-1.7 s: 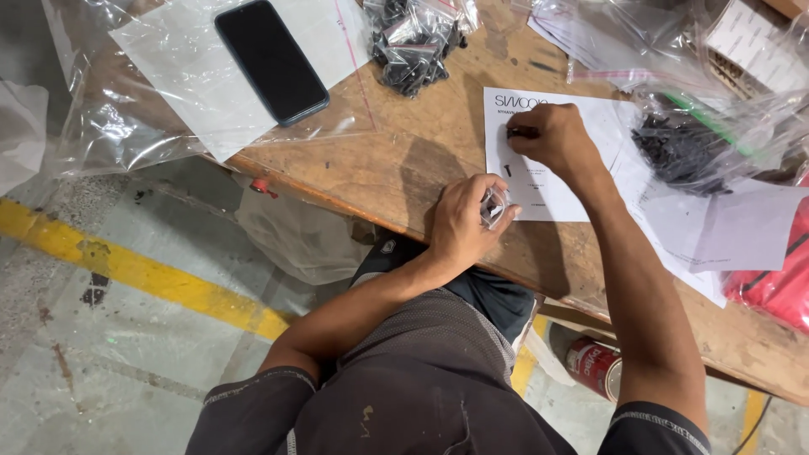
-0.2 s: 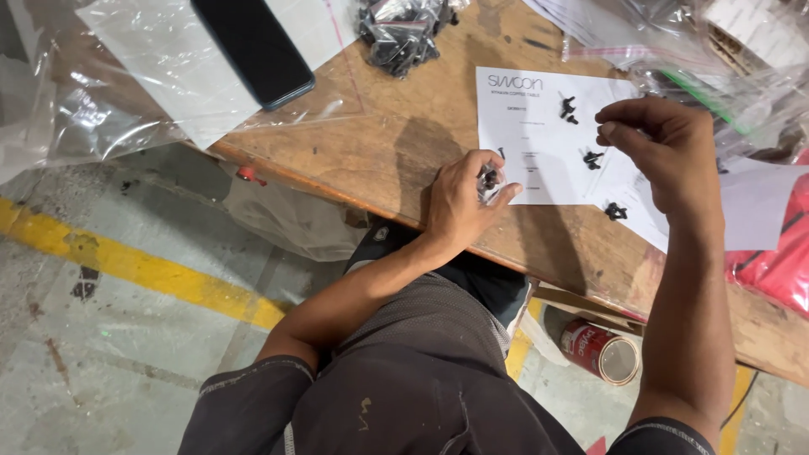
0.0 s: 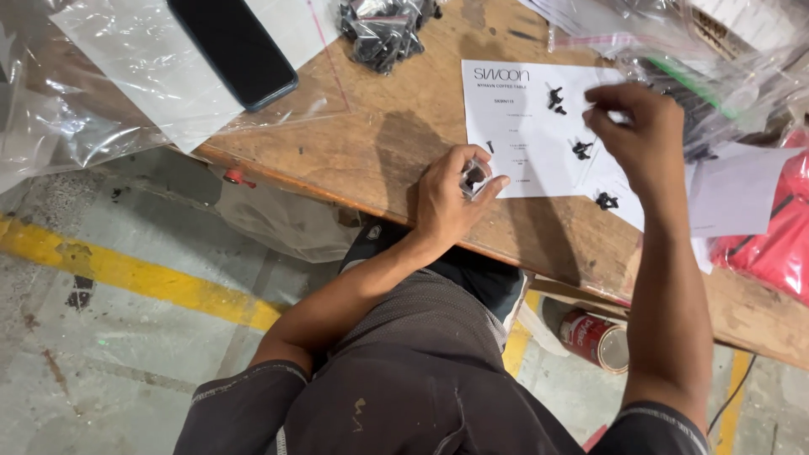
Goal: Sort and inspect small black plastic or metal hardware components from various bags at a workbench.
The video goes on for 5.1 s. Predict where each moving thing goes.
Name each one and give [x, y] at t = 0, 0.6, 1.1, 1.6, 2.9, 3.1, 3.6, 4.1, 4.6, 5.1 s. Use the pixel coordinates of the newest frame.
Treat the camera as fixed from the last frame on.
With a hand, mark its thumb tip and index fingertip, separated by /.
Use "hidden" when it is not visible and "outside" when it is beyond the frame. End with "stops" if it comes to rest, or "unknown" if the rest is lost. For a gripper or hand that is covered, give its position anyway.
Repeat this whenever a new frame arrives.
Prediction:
small clear zip bag: [474, 178] [474, 183] [476, 182] [476, 182] [481, 184] [481, 184] [477, 181] [477, 186] [518, 156] [510, 169]
bunch of small black screws: [556, 100] [560, 103] [551, 118] [527, 130] [478, 176] [477, 178] hidden hidden hidden hidden
bunch of small black screws: [582, 149] [582, 149] [582, 149] [582, 149] [582, 149] [582, 149] [582, 149] [577, 161] [589, 140] [518, 161]
left hand: [505, 184]/[484, 161] [504, 189]/[483, 163] [503, 189]/[484, 163] [504, 190]/[484, 163] [500, 194]/[482, 160] [501, 194]/[482, 160] [503, 189]/[483, 162] [506, 188]/[490, 165] [547, 170]/[532, 139] [541, 174]/[524, 141]
right hand: [585, 116]/[589, 96] [553, 113]/[552, 98] [552, 124]/[551, 109] [532, 136]/[525, 124] [488, 180]/[480, 171] [487, 180]/[480, 170] [596, 132]/[590, 116] [576, 166]/[570, 147] [600, 148]/[598, 131] [529, 170]/[517, 154]

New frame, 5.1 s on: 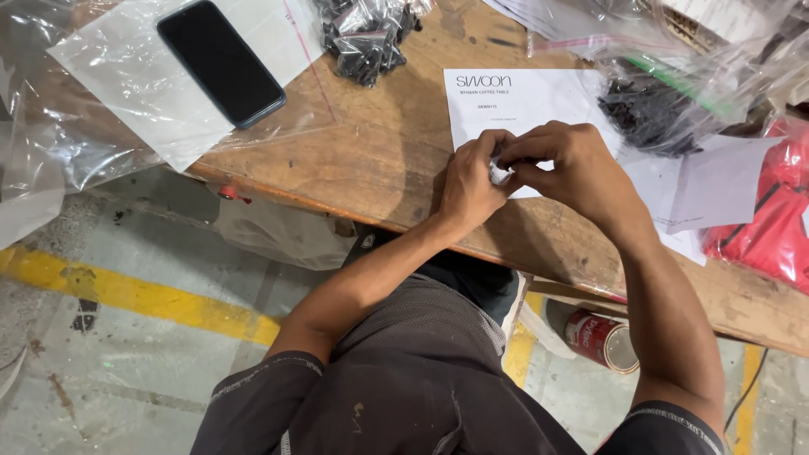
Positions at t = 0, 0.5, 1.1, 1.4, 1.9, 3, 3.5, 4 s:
small clear zip bag: [498, 171] [499, 170] [493, 163] [494, 167] [499, 167] [500, 163] [530, 165] [534, 159]
bunch of small black screws: [590, 200] [590, 200] [590, 200] [582, 204] [572, 169] hidden hidden hidden
left hand: [528, 175]/[509, 143] [531, 175]/[509, 147] [525, 177]/[504, 147] [529, 180]/[506, 150] [532, 181]/[509, 149] [531, 179]/[509, 144] [531, 185]/[522, 120] [531, 151]/[530, 144]
right hand: [515, 170]/[502, 155] [514, 176]/[497, 156] [587, 203]/[583, 171] [586, 207]/[581, 194] [571, 179]/[573, 163] [531, 164]/[527, 146] [558, 172]/[556, 159] [551, 162]/[554, 151]

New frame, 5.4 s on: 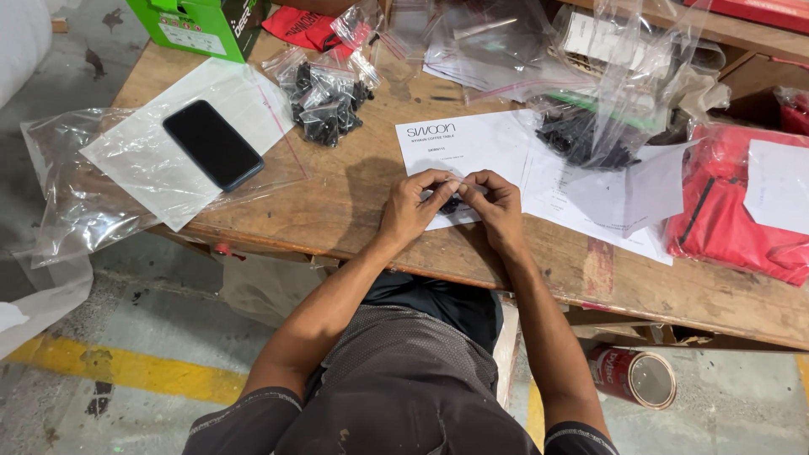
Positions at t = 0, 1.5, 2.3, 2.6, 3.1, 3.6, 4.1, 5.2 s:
small clear zip bag: [453, 196] [445, 178] [446, 180] [447, 181] [451, 183] [453, 185] [450, 195] [445, 195]
left hand: [454, 186]/[455, 180] [445, 166]/[444, 162] [451, 174]/[449, 170] [452, 173]/[450, 169] [452, 175]/[451, 169] [457, 174]/[457, 169] [449, 179]/[447, 173] [445, 183]/[443, 177]

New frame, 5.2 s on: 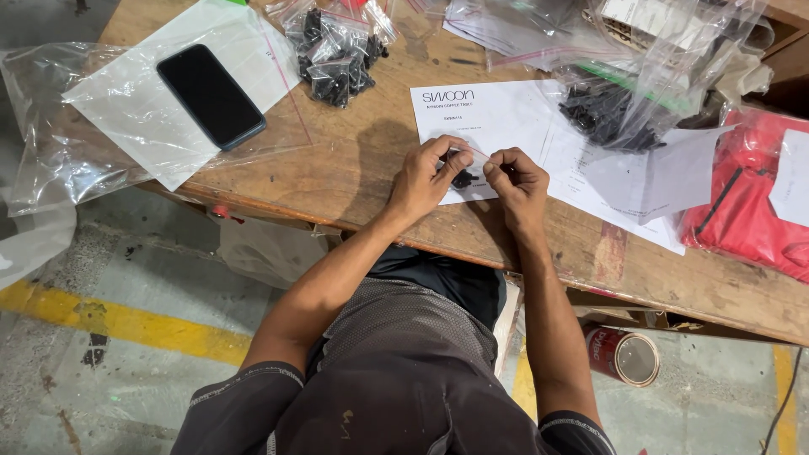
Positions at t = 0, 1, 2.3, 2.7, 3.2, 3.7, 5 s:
small clear zip bag: [468, 169] [470, 172] [476, 147] [480, 146] [480, 153] [470, 158] [468, 163]
left hand: [470, 157]/[467, 150] [479, 158]/[476, 152] [476, 134]/[474, 133] [478, 143]/[475, 140] [486, 153]/[485, 149] [482, 142]/[483, 143] [480, 139]/[478, 140]
right hand: [489, 166]/[489, 165] [484, 163]/[484, 163] [487, 143]/[487, 141] [491, 139]/[497, 143] [500, 144]/[497, 146] [487, 148]/[482, 146] [475, 154]/[462, 158]

